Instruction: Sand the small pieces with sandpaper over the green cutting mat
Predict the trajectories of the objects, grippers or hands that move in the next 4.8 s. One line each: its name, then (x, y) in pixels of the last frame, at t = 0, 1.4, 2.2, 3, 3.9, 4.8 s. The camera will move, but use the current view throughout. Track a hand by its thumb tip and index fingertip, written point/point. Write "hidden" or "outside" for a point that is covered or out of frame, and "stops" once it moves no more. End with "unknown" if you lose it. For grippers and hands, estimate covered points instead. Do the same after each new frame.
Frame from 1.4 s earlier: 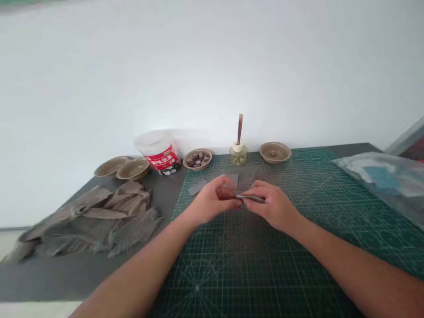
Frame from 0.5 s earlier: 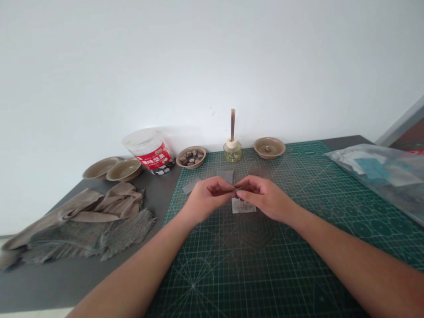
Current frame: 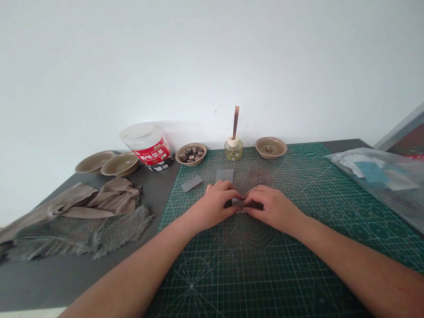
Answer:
small dark workpiece: (242, 203) (246, 187) (248, 205) (253, 219) (253, 198) (246, 200)
right hand: (246, 210)/(246, 209) (252, 188)/(244, 183) (256, 210)/(249, 197) (260, 229)/(251, 213) (257, 201)/(244, 190) (249, 205)/(250, 208)

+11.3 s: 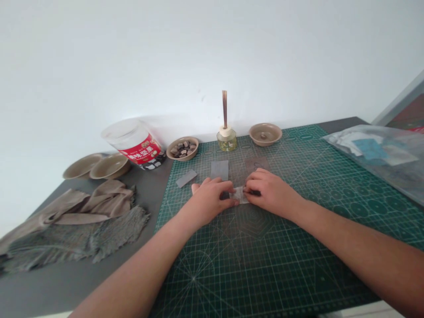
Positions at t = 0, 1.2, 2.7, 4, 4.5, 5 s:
small dark workpiece: (246, 191) (244, 197) (245, 188) (249, 178) (245, 188) (239, 192)
left hand: (239, 203)/(233, 196) (238, 204)/(233, 196) (239, 203)/(233, 196) (239, 200)/(233, 196) (234, 190)/(233, 190) (239, 199)/(239, 196)
right hand: (245, 197)/(249, 200) (248, 201)/(249, 205) (245, 194)/(249, 196) (251, 182)/(244, 176) (247, 194)/(241, 190) (242, 199)/(240, 187)

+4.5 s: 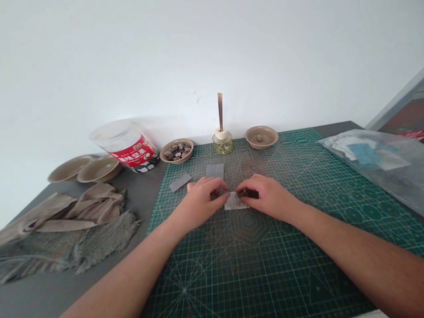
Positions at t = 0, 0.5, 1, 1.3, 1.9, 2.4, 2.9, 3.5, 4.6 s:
small gray sandpaper piece: (235, 202) (239, 202) (239, 205) (241, 203) (237, 193) (239, 201) (240, 203) (247, 192) (291, 161)
small dark workpiece: (240, 193) (234, 198) (221, 181) (223, 190) (223, 191) (210, 169) (207, 168) (207, 168) (215, 175)
left hand: (229, 195)/(228, 194) (234, 204)/(234, 201) (221, 183)/(215, 183) (219, 190)/(226, 193) (225, 192)/(222, 201) (211, 173)/(212, 164) (208, 171)/(207, 165) (208, 171)/(208, 165) (218, 180)/(218, 172)
right hand: (242, 199)/(236, 195) (237, 205)/(235, 193) (242, 216)/(237, 197) (244, 212)/(241, 202) (241, 199)/(240, 192) (244, 209)/(241, 206) (242, 210)/(240, 206) (249, 198)/(250, 196) (244, 182)/(248, 168)

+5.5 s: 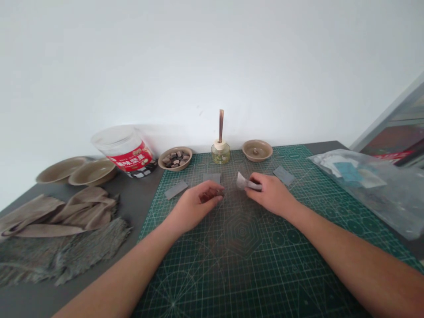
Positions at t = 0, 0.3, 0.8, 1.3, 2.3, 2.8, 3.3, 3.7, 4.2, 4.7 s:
small dark workpiece: (221, 193) (226, 198) (227, 202) (227, 205) (227, 208) (226, 207) (225, 210) (225, 209) (225, 209) (224, 196)
brown sandpaper with white backing: (248, 183) (252, 189) (239, 193) (239, 197) (237, 201) (237, 201) (236, 205) (235, 207) (235, 204) (240, 192)
left hand: (223, 198)/(223, 192) (227, 202)/(223, 198) (230, 207)/(230, 203) (230, 210)/(224, 204) (229, 214)/(217, 196) (230, 216)/(220, 196) (230, 217)/(219, 199) (229, 216)/(219, 194) (230, 217)/(219, 197) (226, 205)/(221, 194)
right hand: (249, 191)/(254, 192) (247, 194)/(240, 185) (233, 207)/(238, 200) (235, 207)/(231, 207) (232, 211)/(227, 208) (233, 211)/(227, 208) (232, 215)/(223, 207) (232, 215)/(225, 212) (231, 216)/(224, 213) (242, 196)/(236, 190)

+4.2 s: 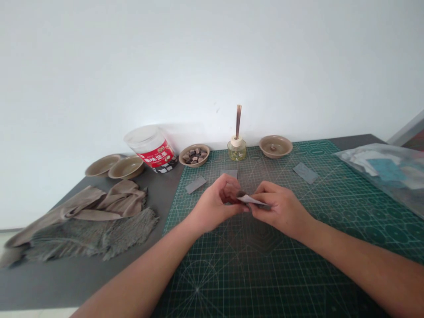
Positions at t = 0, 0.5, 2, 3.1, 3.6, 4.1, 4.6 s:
small dark workpiece: (244, 204) (242, 192) (240, 196) (245, 189) hidden hidden hidden
brown sandpaper with white backing: (254, 200) (260, 188) (250, 203) (267, 193) (248, 207) (250, 205) (254, 204)
left hand: (249, 212)/(238, 193) (245, 200)/(240, 189) (247, 198)/(240, 203) (245, 192)/(242, 185) (243, 198)/(240, 196) (242, 195)/(236, 200) (245, 196)/(238, 199)
right hand: (250, 211)/(243, 208) (262, 193)/(255, 185) (253, 204)/(243, 190) (260, 190)/(252, 177) (256, 209)/(240, 195) (255, 207)/(240, 192) (257, 204)/(242, 189)

